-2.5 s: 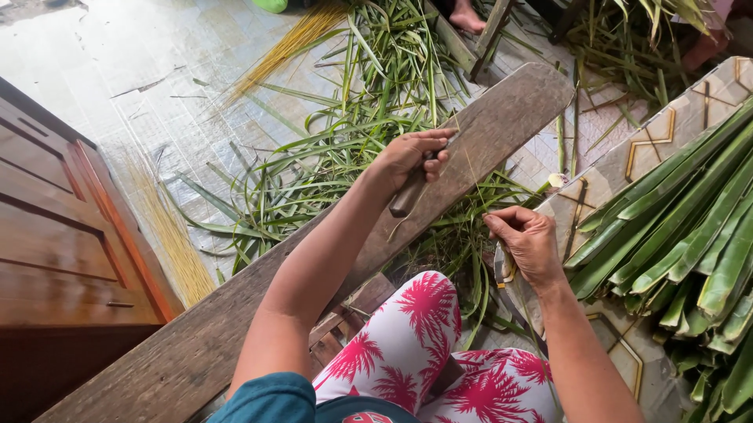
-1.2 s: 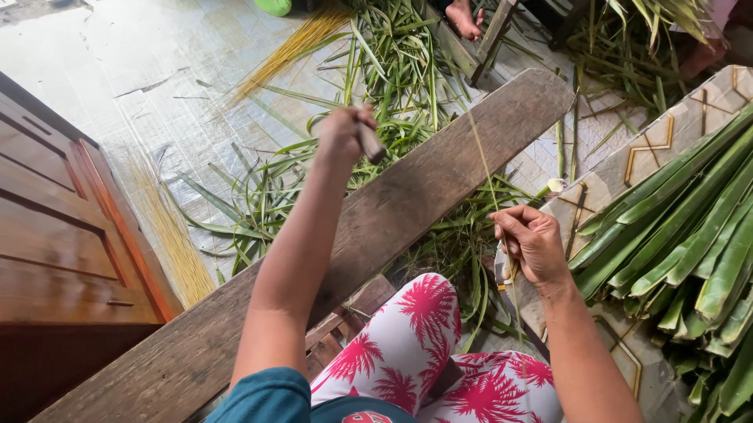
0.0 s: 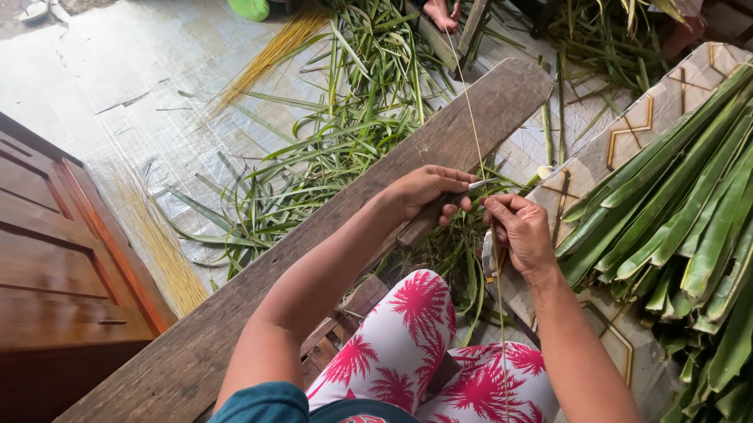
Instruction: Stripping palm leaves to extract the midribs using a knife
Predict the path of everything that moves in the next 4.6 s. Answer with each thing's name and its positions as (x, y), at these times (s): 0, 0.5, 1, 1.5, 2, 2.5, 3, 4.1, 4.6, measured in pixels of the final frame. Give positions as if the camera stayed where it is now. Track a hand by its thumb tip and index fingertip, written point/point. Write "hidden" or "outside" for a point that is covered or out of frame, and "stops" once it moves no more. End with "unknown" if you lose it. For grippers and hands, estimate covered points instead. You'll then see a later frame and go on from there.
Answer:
wooden-handled knife: (438, 211) (426, 200) (419, 196) (440, 220) (430, 216) (402, 188) (401, 187) (430, 217) (386, 171)
thin palm leaf midrib: (484, 179) (479, 183) (475, 183) (478, 182) (473, 181) (461, 186) (459, 189) (477, 179) (458, 192)
left hand: (467, 186)/(478, 181) (453, 169)/(462, 159) (442, 161)/(449, 151) (470, 197)/(478, 189) (464, 192)/(473, 186) (433, 157)/(439, 148) (430, 154)/(437, 147) (467, 193)/(476, 186) (407, 134)/(413, 125)
right hand: (487, 199)/(484, 200) (485, 201)/(483, 203) (479, 205)/(481, 200) (485, 203)/(489, 200) (480, 205)/(481, 202) (469, 211)/(472, 208) (465, 213)/(468, 209) (482, 202)/(486, 199) (465, 217)/(469, 214)

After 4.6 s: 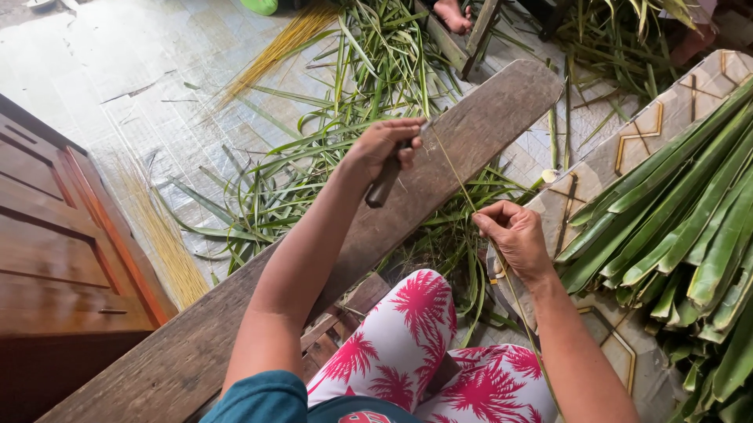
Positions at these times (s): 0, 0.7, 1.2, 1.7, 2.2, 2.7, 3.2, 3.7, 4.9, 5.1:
wooden-handled knife: (392, 168) (438, 219) (433, 216) (399, 178) (369, 154) (431, 215) (417, 195) (377, 152) (393, 172) (383, 165)
thin palm leaf midrib: (464, 192) (488, 181) (479, 184) (464, 191) (455, 200) (484, 183) (474, 188) (458, 197) (465, 193) (471, 191)
left hand: (414, 132)/(420, 123) (474, 197)/(483, 190) (468, 191)/(475, 185) (425, 148)/(432, 139) (382, 112)/(386, 101) (467, 190)/(478, 182) (447, 165)/(454, 158) (384, 108)/(385, 98) (416, 132)/(420, 122) (397, 121)/(400, 111)
right hand: (470, 217)/(474, 214) (489, 203)/(496, 200) (481, 206)/(488, 204) (469, 214)/(475, 211) (465, 223)/(471, 218) (486, 205)/(492, 203) (476, 211)/(483, 208) (469, 220)/(474, 215) (471, 216)/(476, 213) (478, 211)/(479, 212)

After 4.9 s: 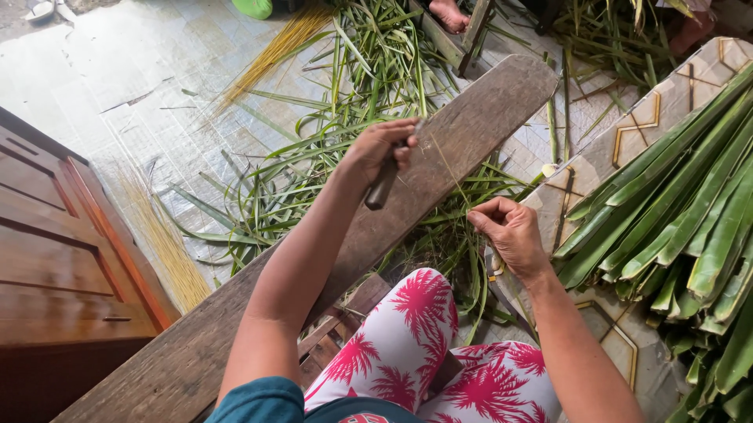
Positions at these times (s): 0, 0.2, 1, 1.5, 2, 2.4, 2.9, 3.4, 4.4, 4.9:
wooden-handled knife: (388, 172) (379, 165) (410, 191) (344, 142) (431, 215) (388, 167) (440, 225) (432, 220) (382, 169) (398, 190)
thin palm leaf midrib: (460, 190) (466, 189) (471, 187) (454, 197) (474, 182) (460, 192) (484, 180) (477, 184) (456, 191) (476, 180)
left hand: (409, 131)/(414, 121) (391, 121)/(393, 110) (438, 156)/(445, 147) (338, 102)/(334, 94) (465, 187)/(474, 180) (402, 124)/(407, 114) (472, 196)/(481, 187) (468, 196)/(477, 190) (400, 132)/(405, 122) (424, 150)/(428, 140)
right hand: (467, 214)/(472, 210) (474, 208)/(475, 209) (478, 207)/(477, 208) (466, 219)/(465, 220) (480, 200)/(481, 199) (466, 214)/(467, 208) (482, 199)/(487, 195) (476, 202)/(481, 200) (462, 215)/(465, 207) (479, 202)/(481, 197)

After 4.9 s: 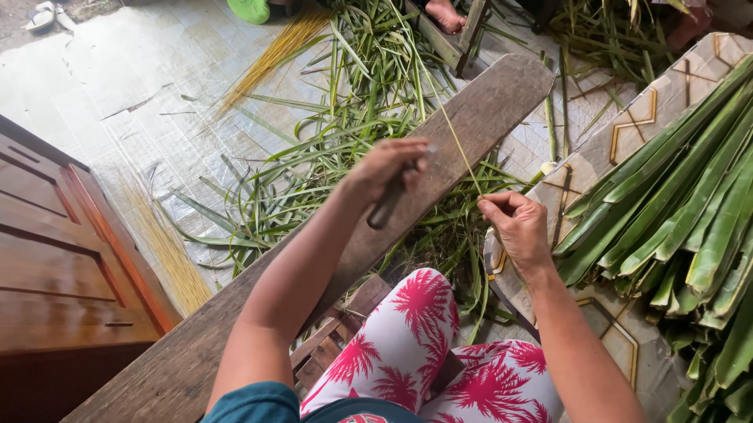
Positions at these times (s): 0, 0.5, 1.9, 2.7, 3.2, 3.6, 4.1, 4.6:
wooden-handled knife: (397, 190) (419, 211) (442, 226) (401, 182) (365, 161) (435, 221) (426, 214) (394, 185)
thin palm leaf midrib: (474, 180) (470, 183) (480, 180) (464, 188) (463, 189) (482, 179) (471, 183) (460, 187)
left hand: (422, 150)/(426, 140) (451, 180)/(458, 174) (473, 196)/(481, 187) (421, 147)/(424, 140) (370, 123)/(370, 116) (465, 194)/(473, 185) (455, 184)/(463, 175) (413, 148)/(418, 139)

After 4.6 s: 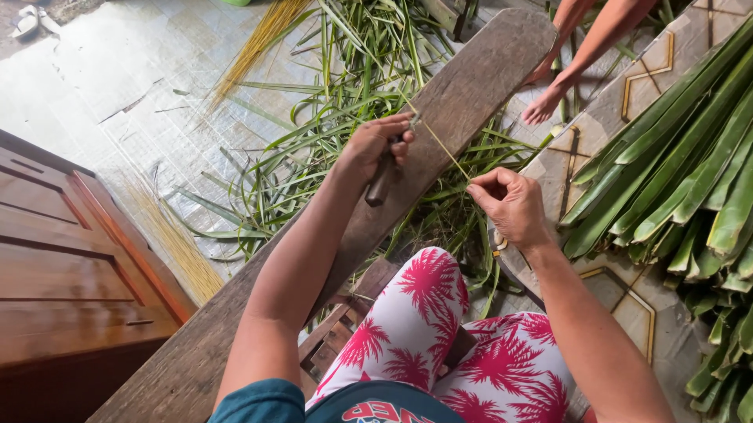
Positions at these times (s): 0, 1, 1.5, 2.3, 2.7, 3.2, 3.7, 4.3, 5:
wooden-handled knife: (388, 166) (428, 201) (390, 168) (429, 198) (393, 172) (364, 150) (370, 151) (306, 135) (340, 142)
thin palm leaf midrib: (456, 163) (468, 160) (460, 164) (472, 155) (463, 165) (459, 172) (456, 176) (447, 192) (466, 164)
left hand: (405, 125)/(409, 115) (458, 172)/(467, 163) (407, 128)/(414, 118) (458, 166)/(468, 156) (413, 130)/(420, 119) (367, 104)/(374, 95) (380, 107)/(392, 106) (294, 94)/(298, 92) (339, 109)/(345, 112)
right hand: (468, 190)/(472, 183) (479, 179)/(482, 174) (472, 187)/(474, 182) (481, 178)/(485, 172) (474, 188)/(477, 181) (474, 195)/(474, 193) (474, 200)/(473, 197) (467, 213)/(465, 211) (482, 189)/(482, 183)

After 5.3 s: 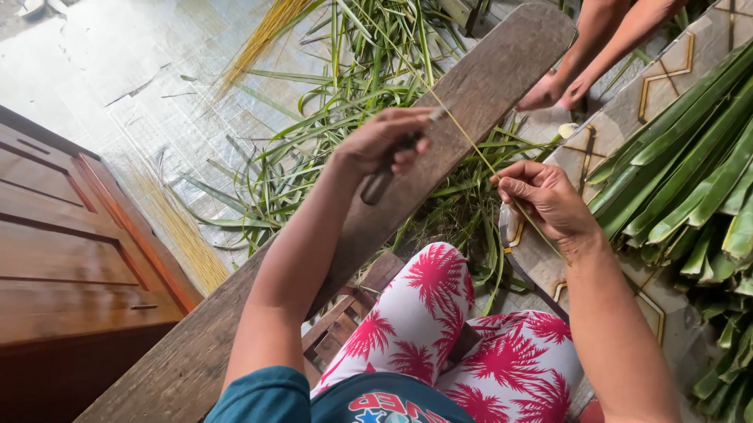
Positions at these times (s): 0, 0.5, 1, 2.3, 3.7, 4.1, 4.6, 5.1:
wooden-handled knife: (392, 162) (383, 137) (456, 206) (468, 181) (426, 155) (469, 186) (462, 175) (430, 148)
thin palm leaf midrib: (485, 161) (468, 172) (482, 152) (514, 135) (491, 146) (510, 137) (502, 139) (490, 149)
left hand: (422, 118)/(436, 111) (397, 92)/(405, 84) (479, 166)/(486, 157) (506, 152)/(513, 150) (455, 110)/(458, 104) (502, 154)/(510, 147) (493, 146)/(499, 140) (454, 106)/(456, 100)
right hand: (498, 179)/(496, 174) (482, 193)/(478, 188) (493, 175)/(492, 171) (517, 162)/(519, 161) (503, 170)/(505, 167) (518, 164)/(518, 157) (509, 168)/(509, 162) (498, 174)/(497, 170)

